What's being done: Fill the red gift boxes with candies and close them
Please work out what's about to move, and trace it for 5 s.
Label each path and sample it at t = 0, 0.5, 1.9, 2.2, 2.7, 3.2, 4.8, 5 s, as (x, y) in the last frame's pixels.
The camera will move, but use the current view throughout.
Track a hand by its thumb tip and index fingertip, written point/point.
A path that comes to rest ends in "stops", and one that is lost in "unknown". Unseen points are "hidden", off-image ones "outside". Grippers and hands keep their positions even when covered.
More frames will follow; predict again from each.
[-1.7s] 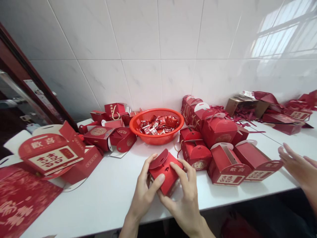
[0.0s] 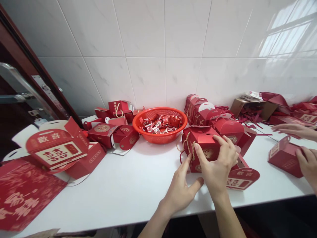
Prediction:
small red gift box with dark red cord handles: (126, 137) (126, 137) (164, 173) (162, 171) (166, 168) (166, 167) (163, 164) (163, 165)
left hand: (201, 179)/(195, 153) (131, 148)/(128, 140) (150, 163)/(157, 167) (146, 163)/(152, 164) (155, 160)/(157, 161) (156, 136)/(158, 136) (162, 111)/(160, 111) (164, 114)/(163, 113)
right hand: (196, 143)/(212, 136) (197, 164)/(208, 155) (170, 170)/(168, 159) (164, 172)/(167, 161) (166, 175)/(166, 176) (167, 176)/(172, 160) stops

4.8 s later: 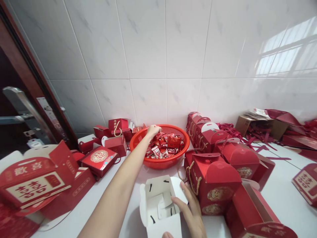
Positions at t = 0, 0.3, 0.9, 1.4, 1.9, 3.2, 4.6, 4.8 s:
small red gift box with dark red cord handles: (161, 206) (162, 206) (161, 205) (163, 206) (162, 200) (161, 196) (162, 202) (166, 205)
handful of red wrapped candies: hidden hidden (163, 141) (160, 133) (152, 179) (158, 196) hidden hidden
left hand: (163, 130)/(161, 129) (166, 133)/(164, 132) (168, 141)/(167, 138) (163, 128)/(165, 132) (160, 173)/(154, 181) (162, 162)/(166, 159) (153, 195)/(160, 178) (156, 196)/(169, 190)
right hand: (166, 227)/(173, 199) (165, 227)/(173, 200) (166, 226)/(171, 199) (169, 221)/(173, 197) (164, 210)/(171, 184) (164, 208)/(172, 184) (171, 198)/(167, 194) (170, 203)/(166, 195)

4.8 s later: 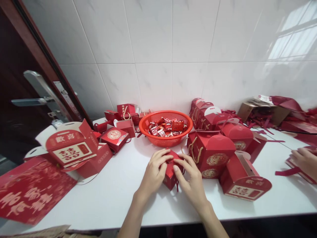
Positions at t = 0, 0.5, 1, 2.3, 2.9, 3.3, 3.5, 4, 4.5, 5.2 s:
red gift box with gold rope handles: (212, 151) (212, 151) (212, 150) (253, 179) (258, 162) (256, 167) stops
small red gift box with dark red cord handles: (171, 169) (166, 161) (166, 161) (166, 161) (166, 161) (166, 161) (166, 161) (176, 169) (178, 170) (179, 172)
red gift box with double-happiness label: (244, 177) (244, 177) (265, 181) (295, 178) (290, 182) (286, 184) stops
left hand: (164, 162)/(174, 158) (176, 155)/(182, 150) (206, 169)/(185, 141) outside/(219, 175) (247, 206)/(228, 166) (155, 154)/(153, 147) (158, 152)/(159, 149) (169, 179)/(176, 187) (173, 179)/(168, 151) (174, 180)/(167, 154)
right hand: (176, 165)/(173, 160) (233, 190)/(279, 188) (251, 183)/(308, 186) (269, 202)/(276, 192) (259, 180)/(281, 174) (232, 187)/(234, 181) (204, 178)/(203, 169) (175, 173)/(171, 160) (172, 175)/(175, 154) (192, 165)/(187, 159)

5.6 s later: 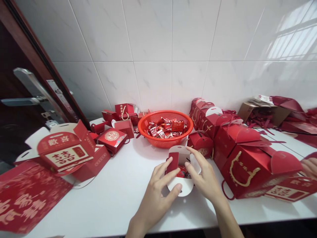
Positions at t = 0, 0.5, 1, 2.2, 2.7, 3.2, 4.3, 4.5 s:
small red gift box with dark red cord handles: (180, 172) (180, 170) (181, 169) (182, 172) (209, 163) (210, 160) stops
red double-happiness gift box with white-lined flaps: (65, 149) (65, 149) (65, 149) (65, 149) (65, 149) (65, 149) (86, 141) (142, 147)
left hand: (180, 185)/(180, 169) (184, 186)/(180, 162) (186, 186)/(181, 162) (178, 165)/(179, 158) (209, 166)/(203, 152) (209, 158)/(198, 141) (95, 131)/(98, 126) (134, 139)/(139, 132)
right hand: (188, 162)/(185, 147) (184, 161)/(184, 145) (181, 168)/(182, 149) (194, 172)/(197, 158) (207, 186)/(205, 179) (205, 175)/(203, 170) (200, 179)/(198, 179) (197, 177)/(195, 172)

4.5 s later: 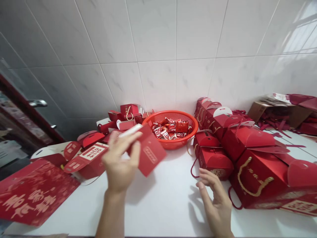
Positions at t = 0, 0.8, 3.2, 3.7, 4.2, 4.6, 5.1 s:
red double-happiness gift box with white-lined flaps: (144, 149) (177, 161) hidden hidden hidden (168, 161) (168, 159)
left hand: (136, 142)/(141, 134) (184, 181)/(188, 178) (179, 139)/(182, 131) (179, 141)/(182, 133) (176, 135)/(178, 133) (177, 121)/(176, 123) (175, 117)/(173, 119)
right hand: (201, 182)/(199, 176) (191, 175)/(185, 164) unknown

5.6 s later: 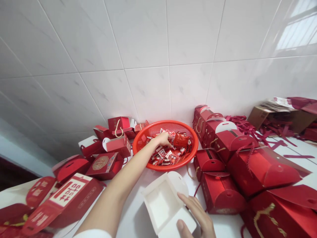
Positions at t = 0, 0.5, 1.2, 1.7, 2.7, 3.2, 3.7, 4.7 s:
red double-happiness gift box with white-lined flaps: (165, 204) (165, 204) (171, 204) (175, 207) (176, 213) (174, 212) (169, 204) (167, 206)
handful of red and gold wrapped candies: (167, 139) (167, 140) (166, 134) (164, 164) (169, 205) (169, 206) (169, 206) hidden
left hand: (171, 149)/(171, 143) (168, 148)/(171, 143) (167, 130)/(167, 130) (162, 162)/(163, 154) (180, 184)/(182, 180) (168, 197)/(171, 176) (145, 208)/(153, 177) (162, 204)/(170, 182)
right hand: (181, 218)/(179, 195) (180, 219)/(178, 194) (181, 216)/(182, 191) (183, 218)/(184, 191) (183, 220)/(183, 191) (183, 219)/(183, 191) (185, 221)/(184, 191) (179, 208)/(173, 193)

